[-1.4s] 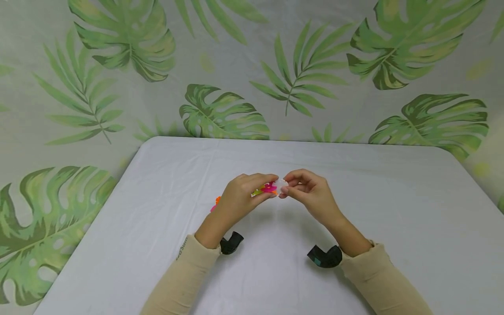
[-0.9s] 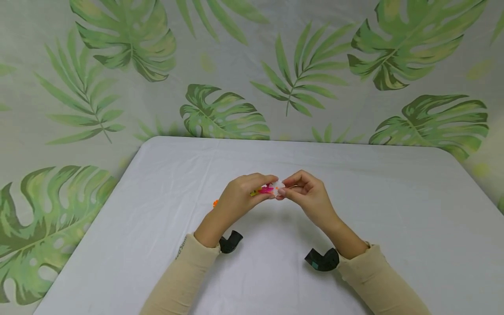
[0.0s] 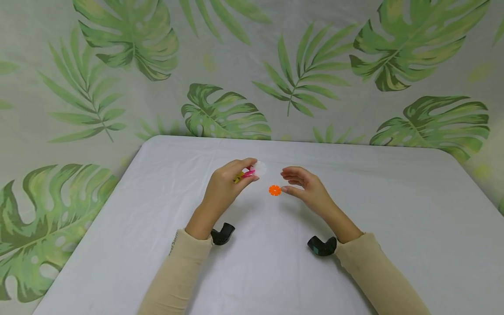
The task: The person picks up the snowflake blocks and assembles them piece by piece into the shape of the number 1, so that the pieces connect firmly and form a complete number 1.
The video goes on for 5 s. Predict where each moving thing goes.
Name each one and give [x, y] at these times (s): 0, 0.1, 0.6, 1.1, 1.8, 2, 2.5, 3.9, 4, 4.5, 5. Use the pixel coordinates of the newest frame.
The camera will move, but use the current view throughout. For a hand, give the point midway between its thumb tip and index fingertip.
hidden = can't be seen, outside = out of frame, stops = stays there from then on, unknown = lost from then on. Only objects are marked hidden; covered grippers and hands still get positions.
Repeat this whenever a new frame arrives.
multicolored snowflake block chain: [243, 177] [242, 176] [242, 176] [241, 176] [241, 176] [242, 177] [245, 178] [252, 184] stops
white snowflake block: [260, 169] [259, 168] [259, 168] [259, 168] [258, 167] [260, 169] [262, 170] [270, 180] [270, 180] [272, 182] [273, 183]
orange snowflake block: [274, 190] [274, 190] [274, 190] [274, 190] [277, 188] [281, 182] [285, 172] [281, 177] stops
left hand: [261, 170] [260, 170] [259, 170] [259, 170] [259, 170] [260, 171] [262, 172] [270, 180] [270, 181] [273, 184] [274, 184]
right hand: [285, 179] [285, 180] [282, 186] [278, 187] [280, 187] [284, 181] [289, 171] [287, 179] stops

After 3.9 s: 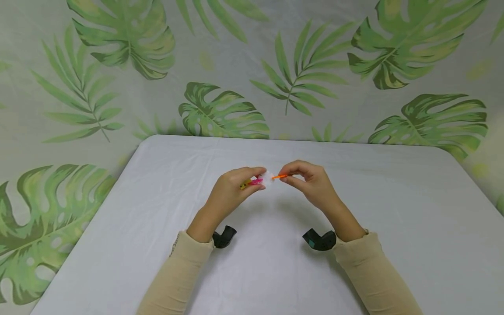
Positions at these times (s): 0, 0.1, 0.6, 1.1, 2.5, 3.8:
multicolored snowflake block chain: [250, 184] [250, 184] [251, 185] [252, 186] [286, 215] [286, 225]
white snowflake block: [268, 179] [268, 179] [269, 182] [270, 183] [294, 179] [289, 192]
orange snowflake block: [279, 177] [279, 178] [280, 179] [279, 180] [296, 167] [290, 183]
left hand: [268, 180] [268, 181] [270, 183] [272, 183] [291, 191] [289, 200]
right hand: [285, 178] [285, 179] [286, 181] [286, 181] [300, 165] [294, 181]

